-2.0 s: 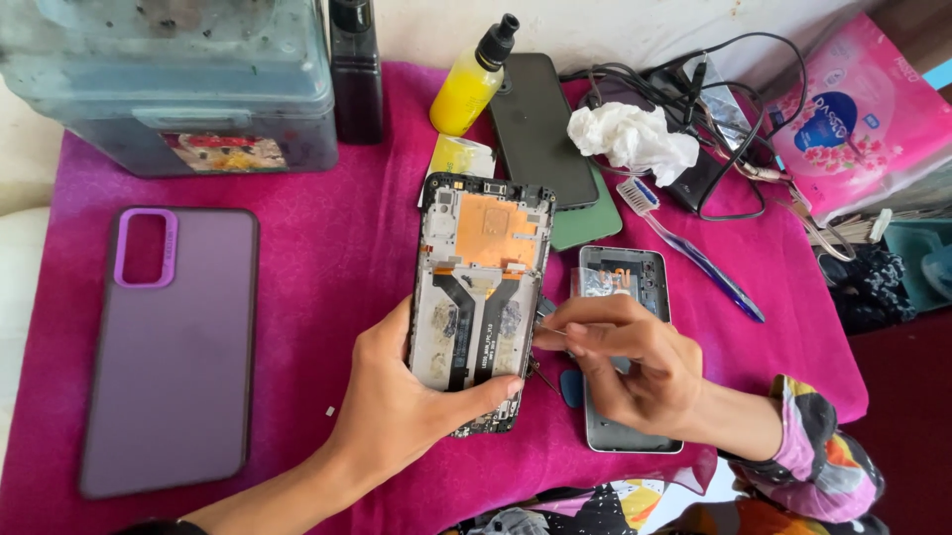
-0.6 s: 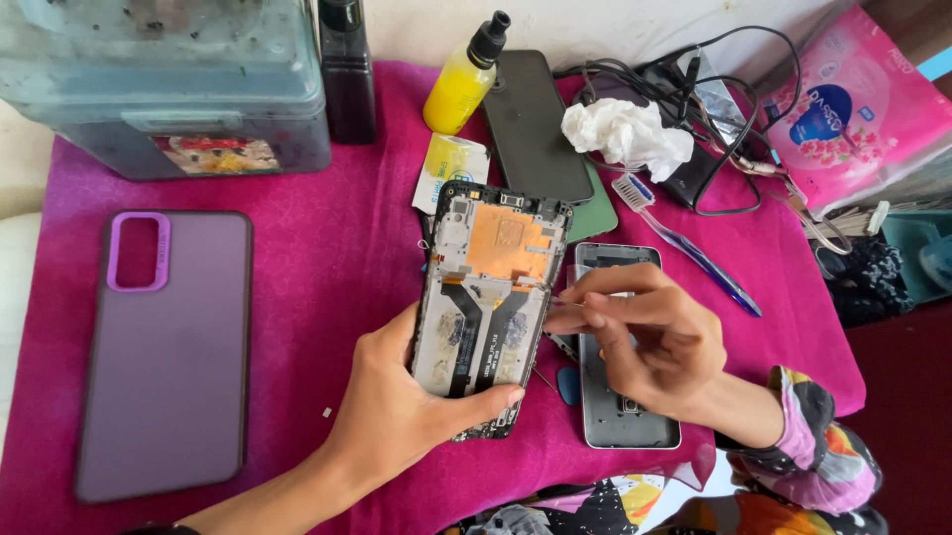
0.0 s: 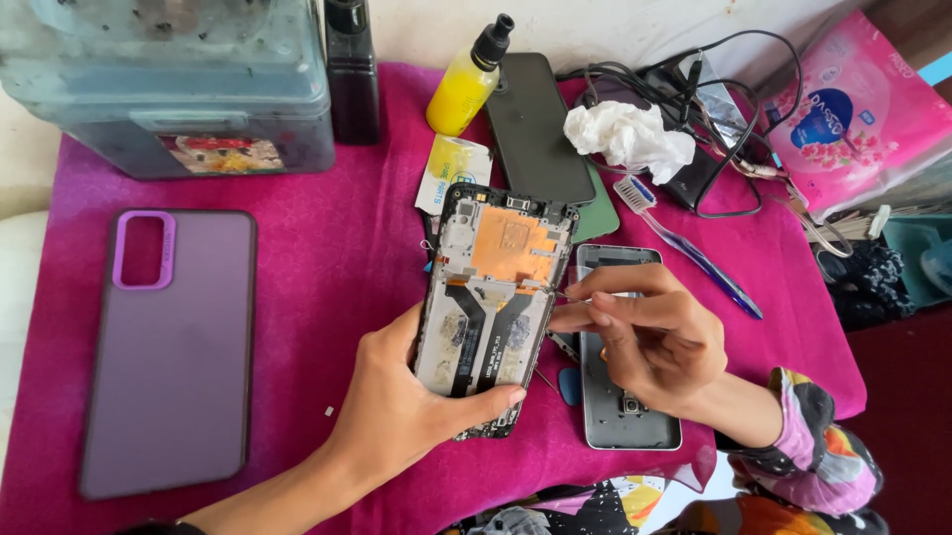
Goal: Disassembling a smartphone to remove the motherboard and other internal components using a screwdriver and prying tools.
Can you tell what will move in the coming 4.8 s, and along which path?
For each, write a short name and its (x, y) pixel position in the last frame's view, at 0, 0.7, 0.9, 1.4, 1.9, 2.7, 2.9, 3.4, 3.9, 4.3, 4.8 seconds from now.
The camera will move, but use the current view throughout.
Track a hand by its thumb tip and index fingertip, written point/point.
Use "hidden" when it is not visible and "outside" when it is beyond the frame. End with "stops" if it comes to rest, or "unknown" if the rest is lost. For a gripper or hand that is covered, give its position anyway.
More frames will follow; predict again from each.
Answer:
opened phone frame with flex cables: (491, 308) (491, 308) (491, 307) (468, 301) (423, 263) (435, 265) (435, 265) (435, 266) (428, 263) (432, 266) (439, 269)
thin white antenna cable: (567, 297) (567, 295) (571, 297) (621, 267) (587, 267) (545, 268) stops
blue-handled screwdriver: hidden hidden hidden hidden (520, 337) (520, 337) (517, 321) (516, 317) (511, 307) stops
left hand: (517, 392)/(485, 327) (516, 392)/(484, 327) (516, 392)/(484, 327) (510, 378)/(467, 314) (472, 316)/(434, 265) (476, 308)/(447, 263) (475, 308)/(446, 265) (471, 303)/(445, 267) (452, 289)/(436, 257) (450, 288)/(439, 257) (432, 259)/(447, 265)
right hand: (610, 316)/(606, 308) (610, 308)/(611, 304) (608, 308)/(606, 304) (687, 276)/(667, 275) (568, 275)/(545, 260) (534, 368)/(541, 355) (540, 341)/(544, 327) (538, 359)/(520, 343) (550, 345)/(521, 334) (534, 379)/(521, 356) (531, 369)/(524, 370)

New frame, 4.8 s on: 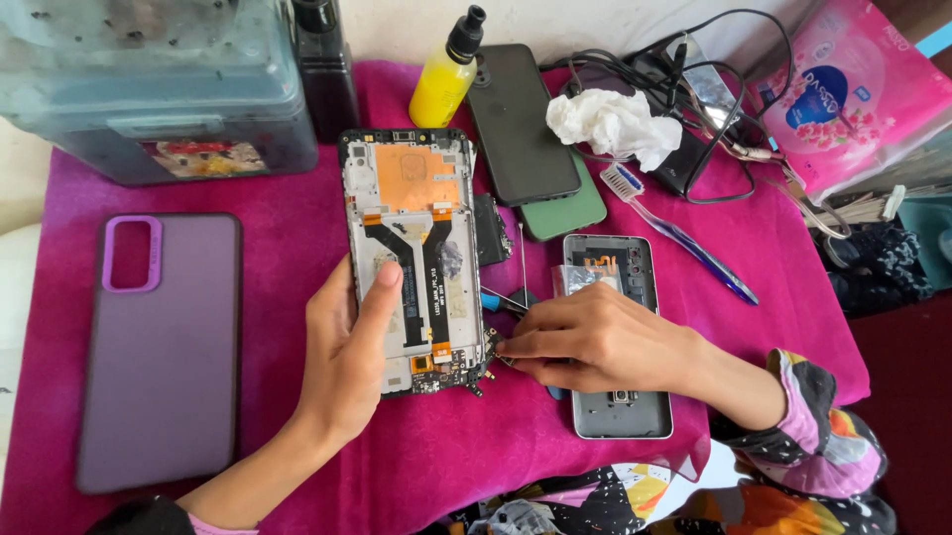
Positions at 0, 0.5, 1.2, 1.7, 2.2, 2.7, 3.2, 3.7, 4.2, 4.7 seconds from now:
opened phone frame with flex cables: (415, 262) (370, 235) (343, 235) (331, 242) (343, 243) (429, 267) (454, 280) (454, 280) (464, 288) (467, 293)
phone motherboard: (491, 357) (477, 355) (486, 322) (488, 296) (523, 262) (543, 258) (567, 234) (570, 250) (587, 259) (592, 266)
left hand: (405, 252)/(425, 258) (377, 252)/(379, 228) (348, 244)/(345, 216) (339, 241)/(334, 220) (355, 249)/(354, 232) (425, 284)/(437, 245) (446, 300)/(459, 262) (444, 299)/(458, 260) (452, 306)/(466, 277) (457, 311)/(472, 285)
right hand: (514, 360)/(508, 360) (520, 374)/(514, 357) (517, 324)/(518, 327) (520, 300)/(529, 310) (554, 276)/(556, 278) (576, 274)/(581, 263) (596, 258)/(597, 240) (604, 260)/(605, 238) (617, 235)/(604, 224) (590, 247)/(564, 218)

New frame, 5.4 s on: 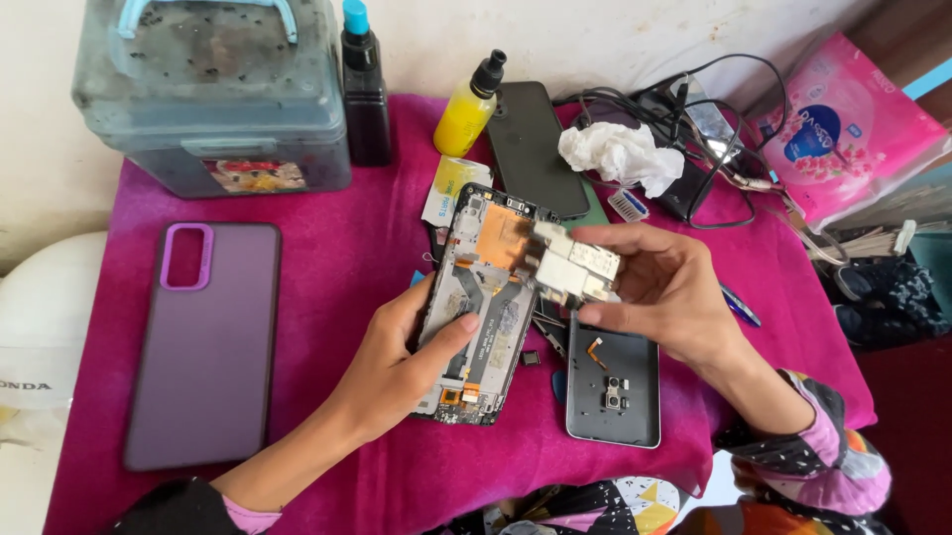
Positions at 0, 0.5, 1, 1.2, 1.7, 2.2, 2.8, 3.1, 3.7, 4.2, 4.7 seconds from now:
opened phone frame with flex cables: (480, 303) (475, 312) (482, 307) (481, 306) (483, 304) (477, 291) (471, 300) (476, 310) (471, 330) stops
phone motherboard: (574, 266) (579, 246) (597, 233) (615, 218) (627, 197) (631, 193) (626, 195) (622, 215) (572, 229) (519, 249) (547, 214)
left hand: (474, 320)/(490, 301) (471, 317)/(488, 295) (474, 321)/(489, 297) (475, 321)/(491, 297) (475, 323)/(490, 299) (465, 308)/(476, 277) (464, 316)/(476, 273) (470, 323)/(482, 290) (477, 340)/(481, 286) (476, 338)/(483, 284) (479, 341)/(482, 275)
right hand: (584, 319)/(577, 236) (579, 316)/(591, 220) (594, 301)/(624, 206) (684, 228)/(633, 205) (646, 215)/(637, 212) (642, 221)/(641, 202) (639, 226)/(646, 188) (626, 245)/(646, 197) (588, 256)/(598, 199) (539, 277)/(540, 214) (562, 237)/(581, 144)

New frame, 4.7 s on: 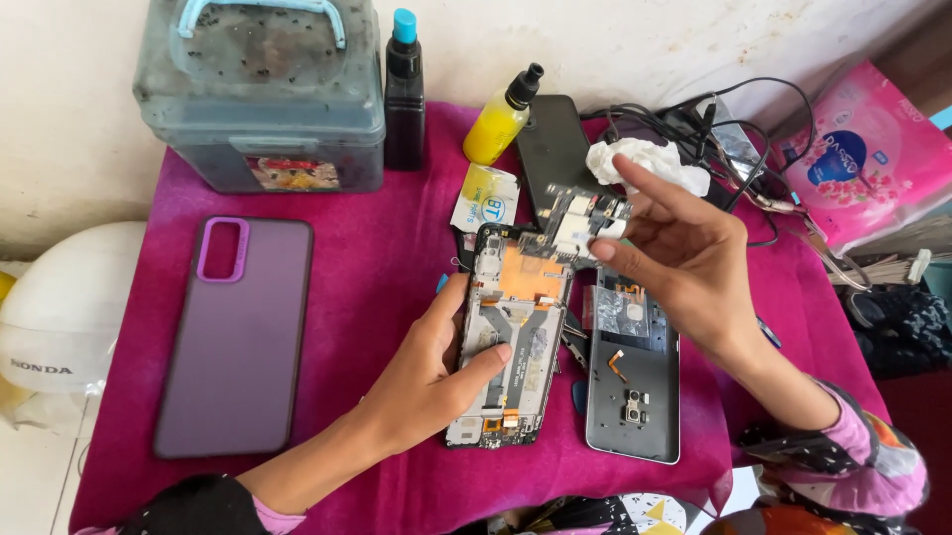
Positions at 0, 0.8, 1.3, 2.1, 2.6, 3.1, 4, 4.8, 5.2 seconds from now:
opened phone frame with flex cables: (510, 334) (504, 331) (466, 327) (387, 314) (403, 318) (375, 311) stops
phone motherboard: (582, 226) (579, 225) (586, 200) (570, 210) (552, 234) (537, 253) (447, 272) (487, 323) (491, 329)
metal pry tool with looped end: (574, 325) (574, 325) (574, 325) (574, 325) (574, 325) (574, 325) (574, 325) (632, 218) (612, 237)
left hand: (511, 347)/(514, 283) (505, 343)/(506, 284) (480, 305)/(470, 248) (408, 283)/(365, 221) (415, 286)/(381, 254) (444, 266)/(411, 193) (442, 267)/(440, 239) (489, 322)/(499, 290) (497, 333)/(514, 291)
right hand: (595, 249)/(619, 159) (591, 251)/(602, 193) (597, 222)/(614, 176) (582, 235)/(593, 190) (568, 256)/(575, 212) (557, 274)/(555, 230) (544, 298)/(546, 283) (635, 220)/(623, 215) (614, 235)/(596, 238)

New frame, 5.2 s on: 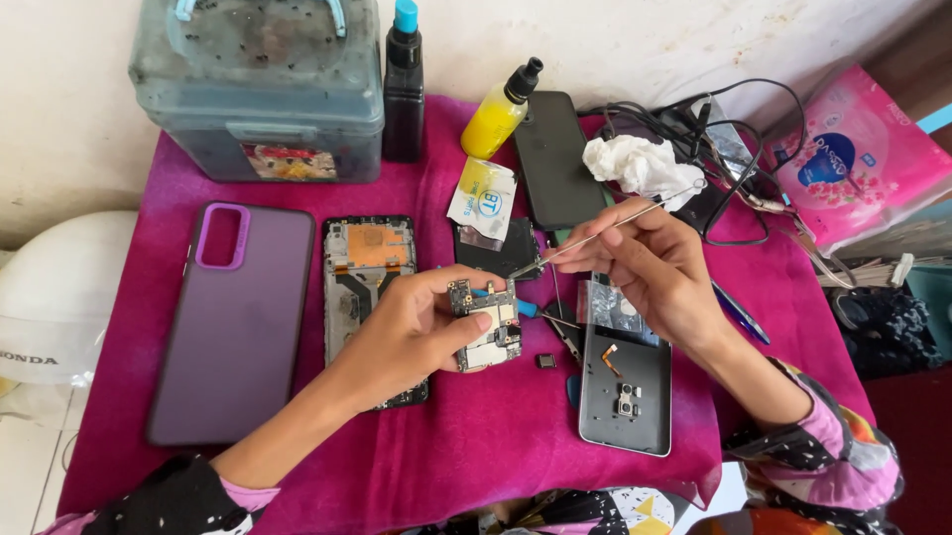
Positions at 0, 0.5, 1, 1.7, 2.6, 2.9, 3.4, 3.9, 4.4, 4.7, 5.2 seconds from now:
left hand: (491, 326)/(509, 286) (491, 322)/(509, 279) (490, 316)/(505, 275) (492, 314)/(498, 271) (495, 312)/(497, 268) (495, 312)/(497, 270) (498, 322)/(506, 277) stops

